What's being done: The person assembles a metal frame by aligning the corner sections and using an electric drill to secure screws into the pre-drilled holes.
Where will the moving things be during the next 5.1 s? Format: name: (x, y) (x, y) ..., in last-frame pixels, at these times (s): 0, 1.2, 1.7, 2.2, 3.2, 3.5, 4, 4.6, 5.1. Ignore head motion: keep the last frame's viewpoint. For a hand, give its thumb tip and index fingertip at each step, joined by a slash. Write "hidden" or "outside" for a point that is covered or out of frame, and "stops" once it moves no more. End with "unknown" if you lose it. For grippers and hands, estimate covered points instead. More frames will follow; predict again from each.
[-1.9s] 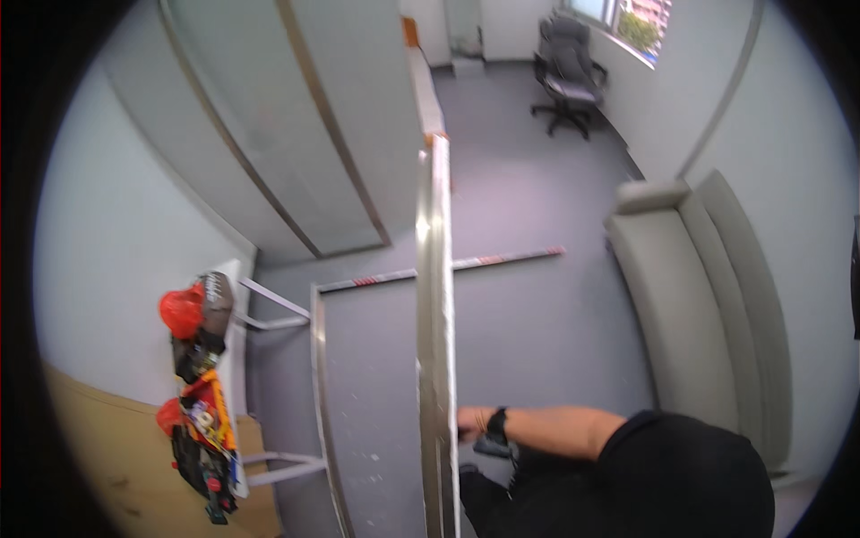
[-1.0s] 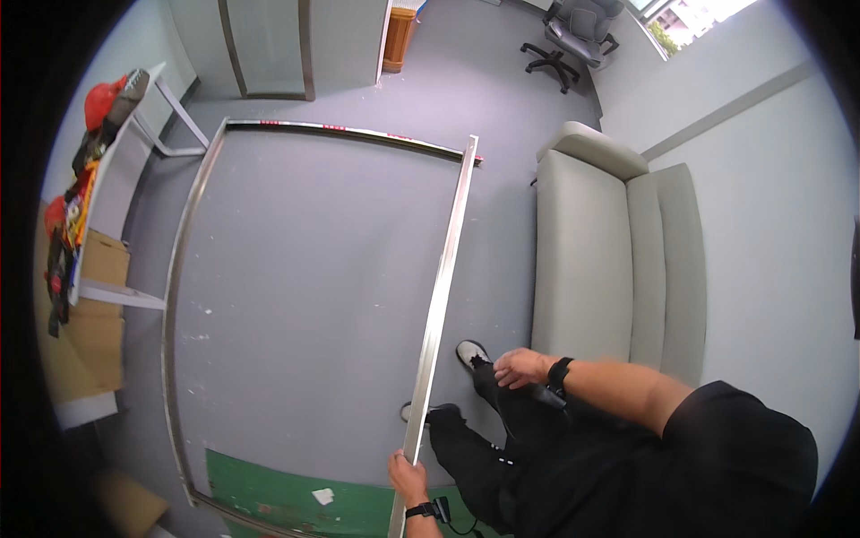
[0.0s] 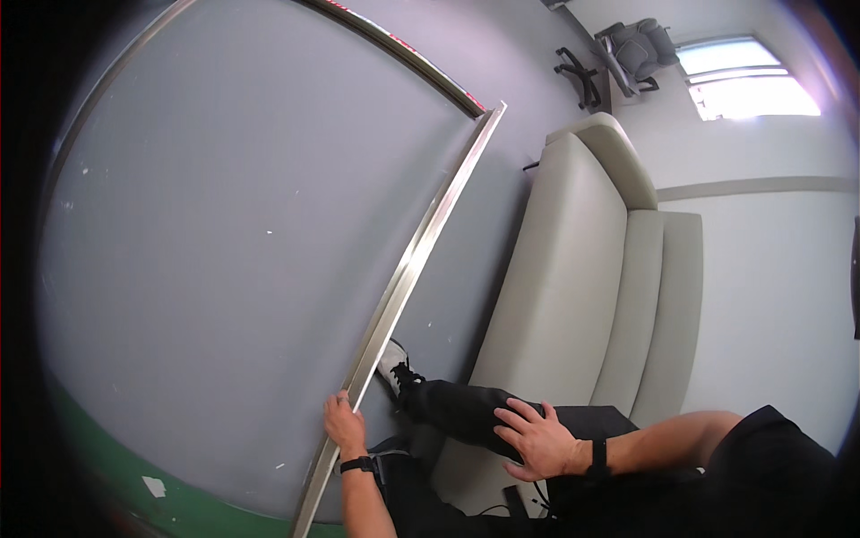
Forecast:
long silver metal frame bar: (368, 363) (345, 395) (343, 427) (351, 438) (375, 372) (375, 372) (375, 372) (375, 372) hidden
left hand: (354, 411)/(345, 395) (346, 380)/(344, 379) (359, 378)/(357, 373) (365, 387)/(363, 383) (359, 479)/(334, 483) outside outside unknown
right hand: (510, 462)/(501, 429) (525, 441)/(511, 411) (520, 426)/(512, 391) (534, 406)/(524, 374) (536, 404)/(530, 377) (646, 281)/(637, 285) unknown

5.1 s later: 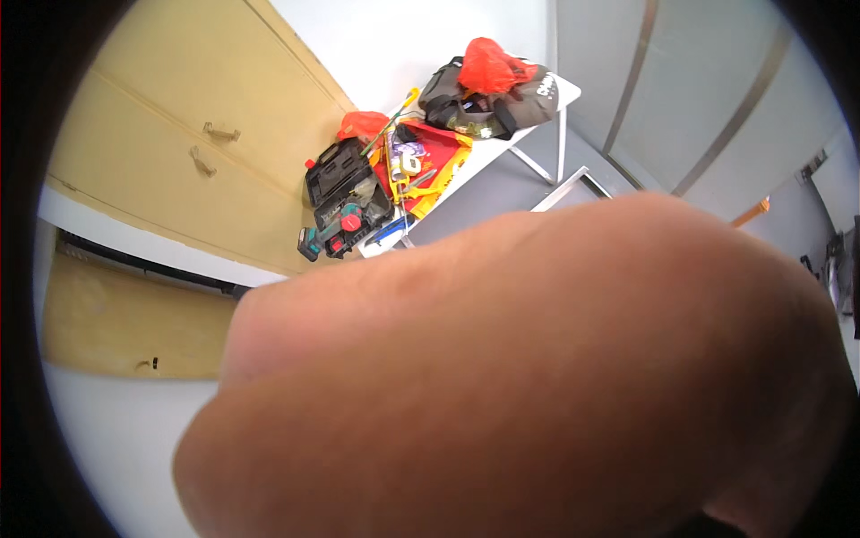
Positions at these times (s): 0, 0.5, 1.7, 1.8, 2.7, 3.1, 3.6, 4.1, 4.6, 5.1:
teal and red cordless drill: (331, 233) (331, 233) (348, 243) (347, 240) (348, 255) (352, 253) (351, 280) (318, 297) (285, 261) (284, 243)
long twist drill bit: hidden hidden (342, 181) (340, 182) (338, 202) (338, 210) (374, 238) hidden hidden hidden
short metal driver bit: hidden hidden hidden hidden hidden hidden hidden (317, 211) (283, 180) (281, 163)
left hand: (434, 439)/(422, 437) (344, 267)/(333, 255) (353, 245)/(334, 215) (355, 243)/(331, 215) (354, 253)/(337, 237) (347, 250)/(332, 239) (349, 278)/(333, 266) (318, 288)/(316, 277) (269, 242)/(287, 239) (262, 222)/(282, 237)
right hand: (438, 535)/(353, 426) (361, 205)/(375, 200) (323, 200)/(329, 205) (320, 202)/(324, 204) (325, 211)/(337, 225) (333, 210)/(337, 227) (375, 233)/(376, 233) (319, 203)/(322, 208) (288, 173)/(287, 176) (283, 161)/(283, 162)

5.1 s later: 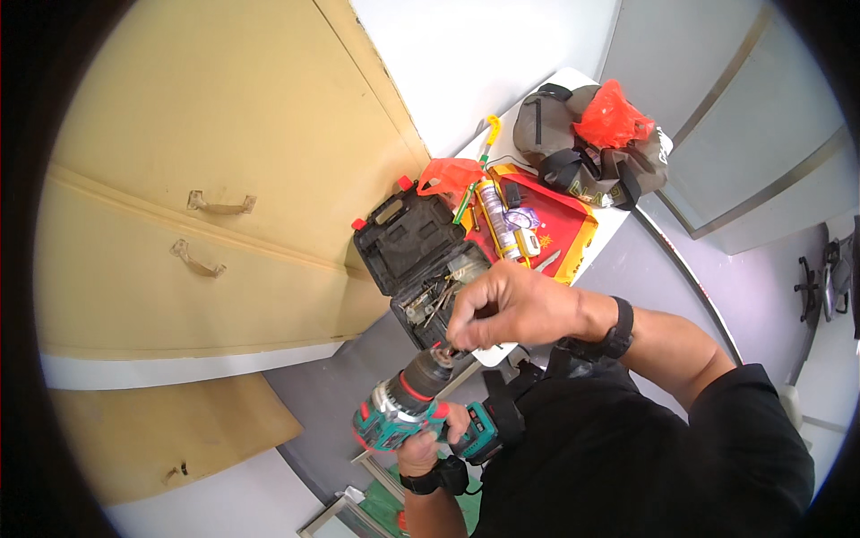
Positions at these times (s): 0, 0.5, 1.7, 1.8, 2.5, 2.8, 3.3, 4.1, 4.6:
teal and red cordless drill: (417, 410) (426, 396) (483, 400) (492, 399) (482, 403) (471, 445) (505, 423) (563, 333) (635, 265)
short metal driver bit: (454, 346) (456, 295) (480, 322) (490, 322) (540, 282) (525, 312) (513, 313) (495, 263) (625, 171)
left hand: (432, 437)/(453, 433) (453, 419)/(473, 411) (505, 407)/(444, 363) (509, 403)/(449, 363) (474, 435)/(448, 387) (467, 496)/(412, 432) (537, 421)/(532, 412) (589, 338)/(581, 307) (566, 347)/(546, 304)
right hand: (463, 344)/(457, 342) (475, 310)/(434, 303) (474, 355)/(484, 369) (477, 357)/(474, 371) (550, 355)/(521, 350) (543, 373)/(515, 376) (511, 359)/(507, 362) (584, 318)/(554, 342) (642, 268)/(629, 265)

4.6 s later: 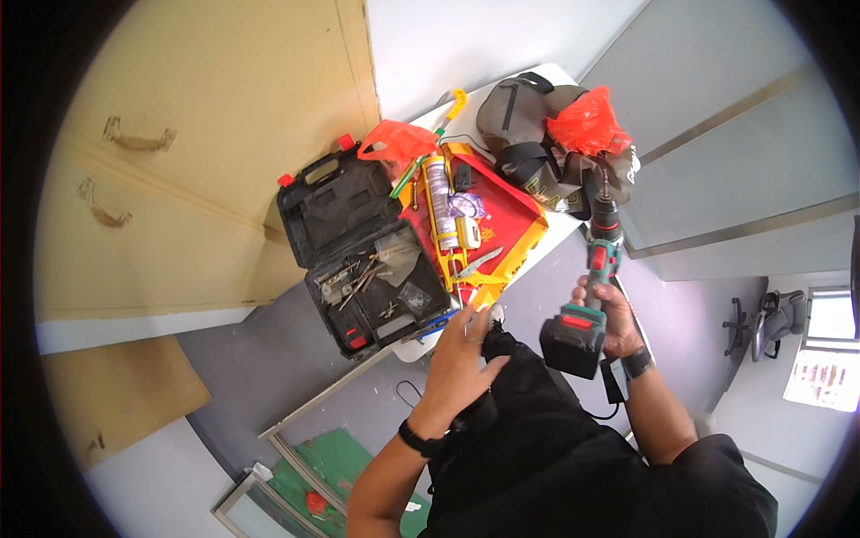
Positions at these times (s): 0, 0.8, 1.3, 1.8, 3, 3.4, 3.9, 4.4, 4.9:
teal and red cordless drill: (591, 285) (600, 308) (634, 369) (641, 390) (628, 333) (624, 320) (621, 270) (576, 302) (575, 295)
short metal driver bit: (605, 183) (565, 290) (618, 343) (630, 371) (622, 319) (616, 305) (603, 256) (560, 293) (552, 288)
small dark metal bit: hidden hidden hidden hidden (518, 215) (535, 221) (550, 243) (564, 280) (563, 283)
left hand: (500, 359)/(485, 310) (482, 474)/(455, 464) (474, 434)/(455, 420) (503, 411)/(487, 399) (521, 225)/(517, 219) (538, 224)/(537, 222) (552, 246)/(551, 245) (569, 284)/(566, 284) (564, 285)/(563, 286)
right hand: (599, 291)/(584, 283) (601, 321)/(597, 309) (631, 376)/(631, 374) (635, 397)/(637, 395) (622, 339)/(624, 333) (620, 327)/(622, 323) (618, 281)/(617, 271) (583, 306)/(572, 296) (579, 299)/(573, 292)

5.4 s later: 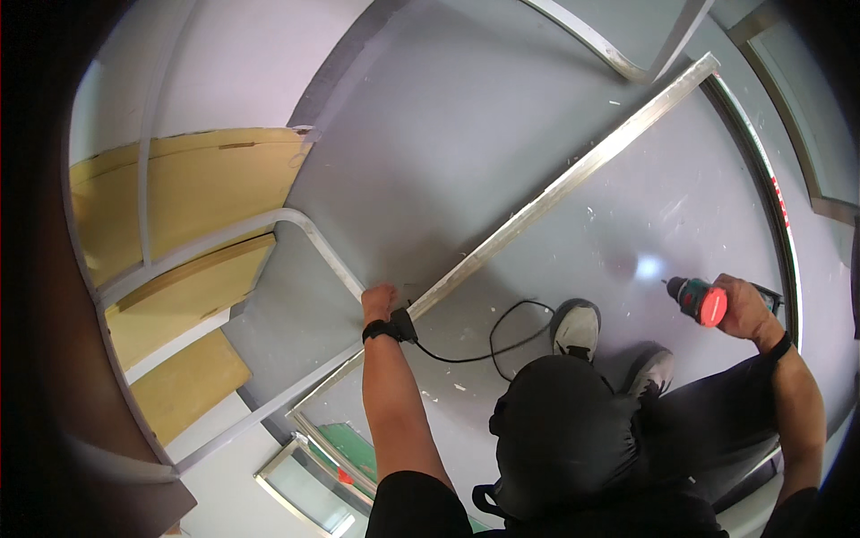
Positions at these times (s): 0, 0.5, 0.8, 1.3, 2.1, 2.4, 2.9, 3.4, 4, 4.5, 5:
teal and red cordless drill: (705, 301) (720, 305) (710, 297) (725, 297) hidden hidden hidden hidden hidden outside (328, 522)
short metal driver bit: (664, 281) (686, 281) (675, 276) (687, 263) hidden hidden hidden hidden outside outside (324, 495)
left hand: (389, 282)/(391, 282) (406, 271)/(400, 267) (388, 307)/(382, 310) (384, 285)/(378, 284) unknown

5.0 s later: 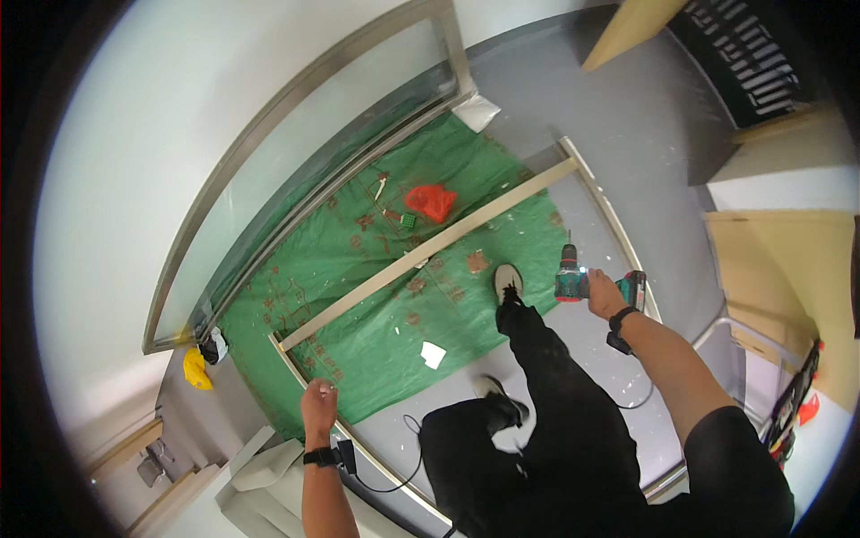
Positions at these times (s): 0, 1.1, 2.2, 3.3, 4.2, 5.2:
teal and red cordless drill: (585, 285) (508, 240) (508, 240) (508, 240) (508, 240) (529, 247)
short metal driver bit: (570, 237) (498, 222) hidden hidden hidden (523, 233)
small red plastic bag: (430, 203) (421, 203) (438, 218) (382, 218) (367, 229) (367, 229)
left hand: (331, 390)/(329, 388) (453, 203)/(454, 191) (430, 204)/(430, 202) (354, 209)/(355, 209) (403, 224)/(397, 216) (422, 218)/(422, 216)
right hand: (594, 295)/(590, 280) (499, 218)/(504, 210) (441, 204)/(440, 201) (411, 187)/(415, 187) (452, 205)/(455, 202) (547, 249)/(548, 240)

